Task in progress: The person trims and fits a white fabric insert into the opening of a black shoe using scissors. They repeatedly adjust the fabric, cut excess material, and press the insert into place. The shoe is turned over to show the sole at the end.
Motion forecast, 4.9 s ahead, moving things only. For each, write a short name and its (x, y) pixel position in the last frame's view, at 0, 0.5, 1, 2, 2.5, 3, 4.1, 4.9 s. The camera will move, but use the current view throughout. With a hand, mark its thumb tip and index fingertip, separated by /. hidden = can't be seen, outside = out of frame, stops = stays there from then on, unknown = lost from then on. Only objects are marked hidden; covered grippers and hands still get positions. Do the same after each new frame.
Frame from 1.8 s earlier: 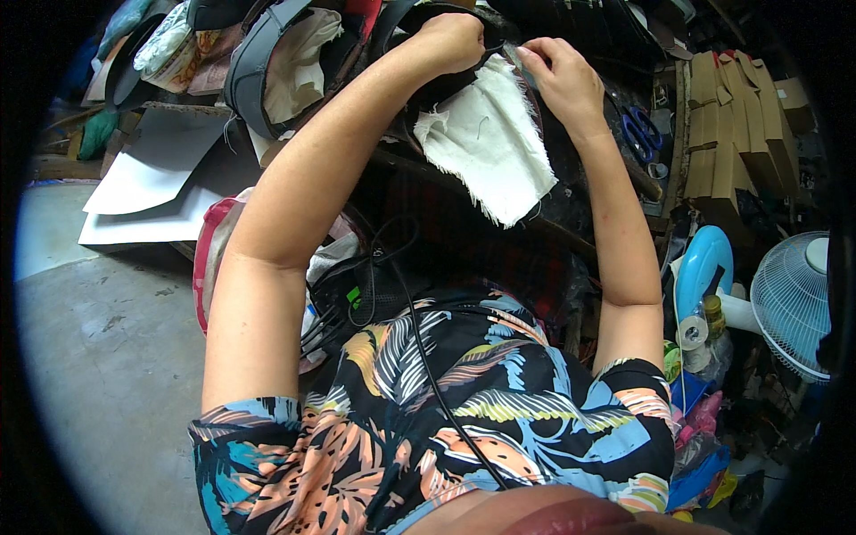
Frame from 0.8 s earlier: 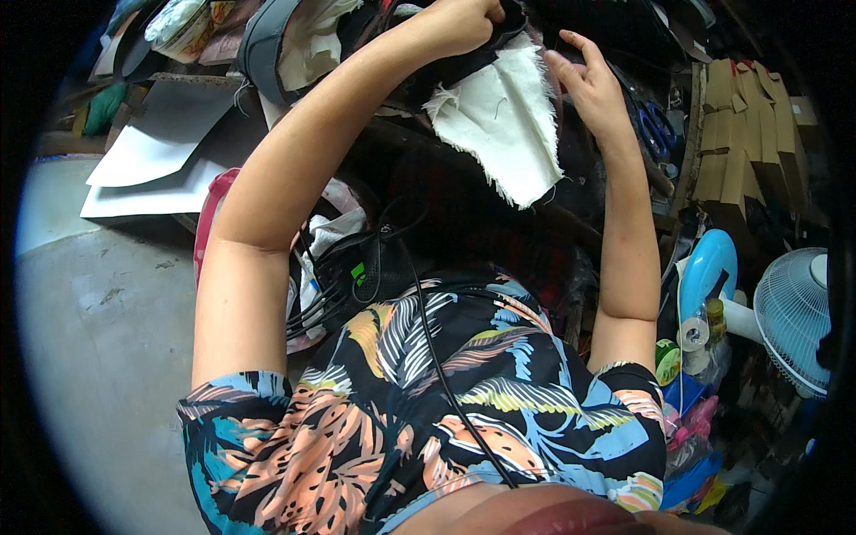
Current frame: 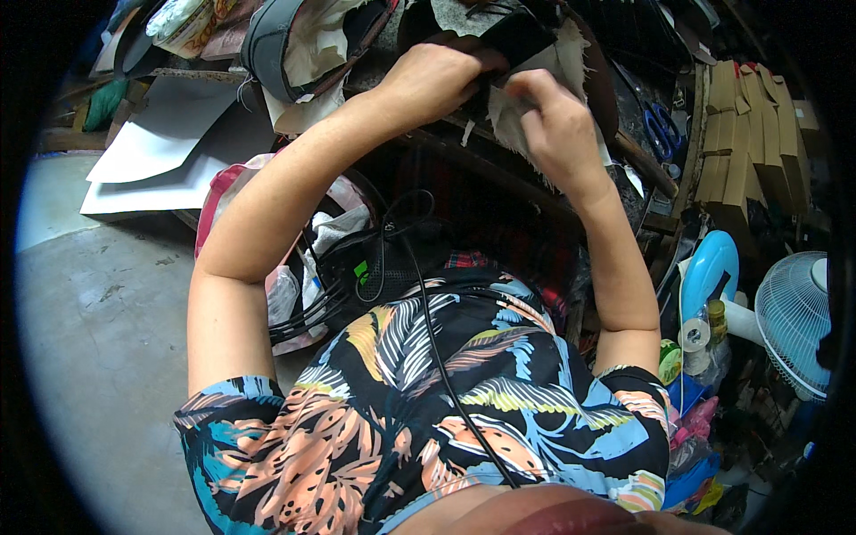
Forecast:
black leather shoe upper: (500, 36) (500, 43) (497, 45) (492, 45) (496, 46) (502, 48) (500, 43) (515, 26)
frayed white fabric insert: (546, 96) (529, 104) (540, 97) (535, 99) (548, 106) (543, 113) (541, 120) (554, 99)
blue-handled scissors: (653, 118) (653, 118) (653, 118) (653, 118) (653, 118) (653, 118) (670, 134) (621, 105)
left hand: (469, 83)/(492, 68) (469, 99)/(470, 72) (474, 98)/(466, 85) (466, 88)/(467, 76) (466, 88)/(478, 72) (459, 104)/(474, 90) (458, 98)/(484, 81) (513, 57)/(515, 52)
right hand: (534, 102)/(516, 82) (531, 99)/(521, 82) (490, 139)/(503, 98) (490, 128)/(492, 119) (535, 113)/(534, 100) (497, 184)/(494, 161) (673, 143)/(668, 142) (610, 124)/(635, 110)

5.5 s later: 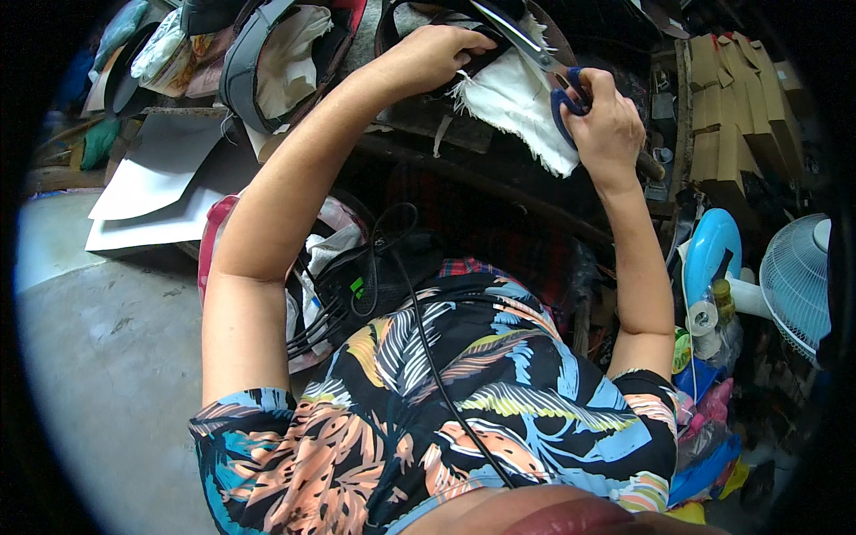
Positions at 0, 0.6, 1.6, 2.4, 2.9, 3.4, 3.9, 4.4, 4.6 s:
black leather shoe upper: (471, 24) (480, 38) (476, 21) (448, 14) (439, 7) (449, 11) (444, 9) (447, 7) (441, 18)
frayed white fabric insert: (519, 98) (534, 95) (543, 101) (515, 69) (510, 64) (527, 78) (526, 78) (514, 81) (511, 79)
blue-handled scissors: (548, 67) (604, 65) (634, 110) stops
left hand: (470, 55)/(494, 41) (455, 78)/(500, 73) (450, 74)/(508, 80) (450, 69)/(476, 51) (464, 65)/(488, 50) (473, 77)/(497, 53) (481, 82)/(504, 58) (483, 68)/(497, 42) (499, 21)/(494, 3)
right hand: (562, 94)/(591, 74) (581, 76)/(599, 62) (638, 95)/(640, 82) (517, 24)/(527, 24) (513, 65)/(515, 36) (537, 38)/(550, 35) (511, 29)/(529, 24) (512, 31)/(521, 23) (511, 30)/(521, 21)

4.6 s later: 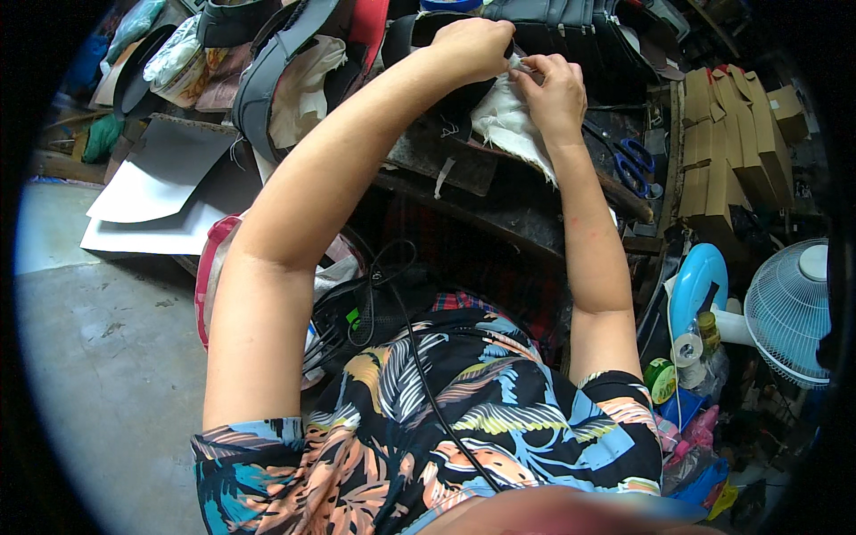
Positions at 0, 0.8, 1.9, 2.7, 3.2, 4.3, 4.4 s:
left hand: (503, 62)/(500, 44) (489, 51)/(488, 46) (497, 52)/(488, 49) (499, 57)/(489, 54) (497, 61)/(492, 56) (487, 61)/(479, 59) (487, 59)/(478, 57)
right hand: (514, 72)/(524, 64) (518, 65)/(530, 65) (524, 46)/(520, 53) (515, 55)/(524, 54) (516, 57)/(527, 56) (515, 53)/(522, 56) (516, 50)/(522, 54)

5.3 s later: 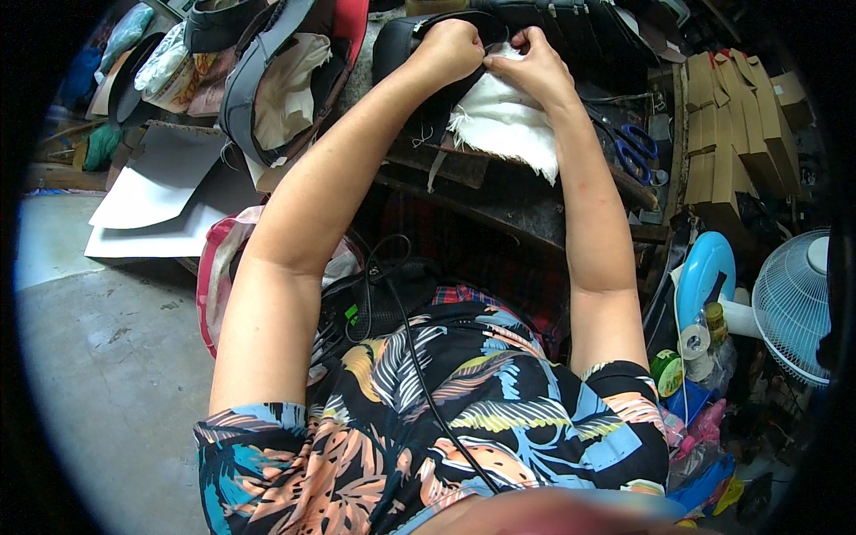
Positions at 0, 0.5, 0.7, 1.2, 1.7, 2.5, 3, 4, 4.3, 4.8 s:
black leather shoe upper: (435, 60) (432, 56) (430, 59) (432, 58) (434, 56) (442, 55) stops
left hand: (481, 50)/(474, 48) (487, 56)/(481, 53) (488, 57)/(484, 55) (489, 70)/(493, 60) (484, 66)/(493, 48) (473, 76)/(490, 62) (454, 49)/(468, 38) (488, 119)/(492, 70) (480, 105)/(496, 65) (474, 104)/(478, 50)
right hand: (483, 63)/(514, 40) (494, 58)/(513, 46) (498, 53)/(513, 45) (505, 52)/(514, 46) (535, 51)/(528, 40) (527, 53)/(533, 52) (517, 57)/(533, 53) (519, 63)/(527, 38) (530, 55)/(542, 27) (521, 163)/(522, 112)

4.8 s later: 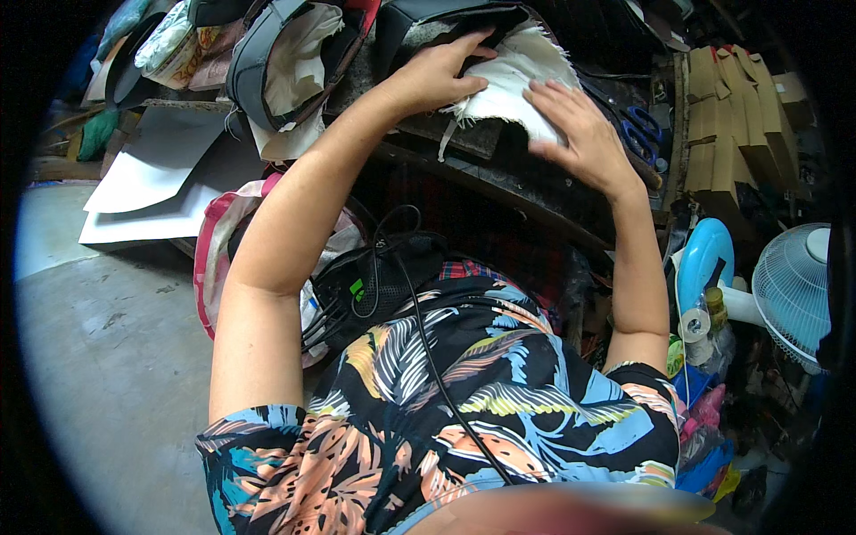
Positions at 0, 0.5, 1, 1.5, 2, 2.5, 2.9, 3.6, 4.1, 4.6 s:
black leather shoe upper: (457, 29) (460, 30) (461, 30) (460, 36) stops
frayed white fabric insert: (519, 83) (526, 91) (520, 94) (529, 90) (530, 95) (531, 97) (531, 95) (533, 89) stops
left hand: (483, 80)/(488, 29) (474, 72)/(493, 33) (485, 97)/(495, 33) (457, 103)/(473, 49) (440, 96)/(448, 73) (451, 113)/(443, 91) (451, 104)/(434, 91) (450, 116)/(437, 101) (445, 98)/(434, 90) (443, 99)/(436, 92)
right hand: (530, 138)/(531, 89) (563, 140)/(542, 121) (529, 90)/(521, 51) (472, 142)/(484, 90) (470, 142)/(474, 119) (472, 140)/(475, 120) (472, 142)/(480, 109) (476, 134)/(482, 114) (481, 130)/(484, 119) (475, 139)/(473, 123)

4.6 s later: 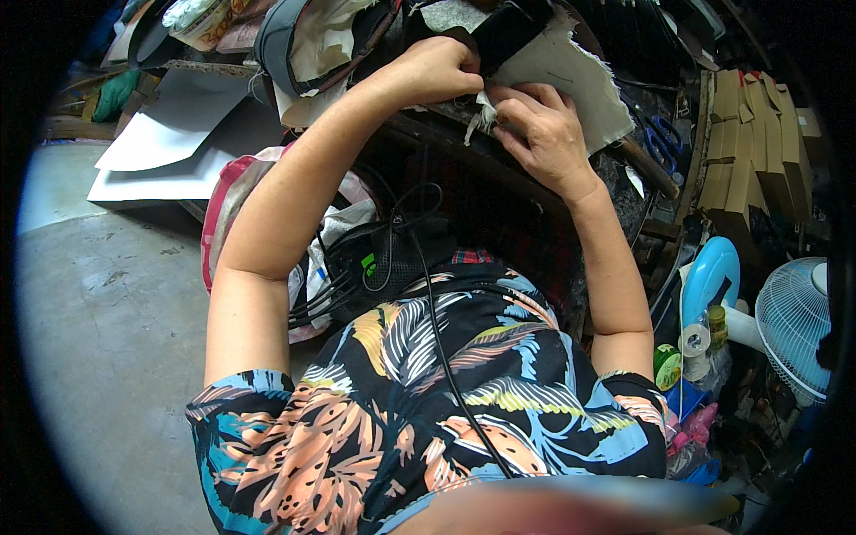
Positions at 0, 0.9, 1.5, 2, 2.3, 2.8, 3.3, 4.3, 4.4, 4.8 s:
frayed white fabric insert: (559, 80) (556, 88) (558, 86) (554, 85) (554, 88) (557, 92) (554, 93) (555, 93) (555, 92) (550, 99)
left hand: (474, 84)/(466, 77) (475, 94)/(462, 79) (470, 83)/(467, 73) (474, 81)/(466, 77) (476, 82)/(470, 80) (475, 83)/(471, 83) (472, 84)/(472, 80) (458, 90)/(470, 85) (455, 95)/(471, 90) (436, 121)/(477, 104)
right hand: (501, 126)/(502, 111) (494, 148)/(500, 133) (503, 143)/(507, 129) (486, 146)/(491, 125) (482, 152)/(487, 129) (498, 142)/(505, 128) (504, 141)/(500, 126) (497, 145)/(490, 135) (507, 145)/(500, 139) (526, 111)/(520, 94)

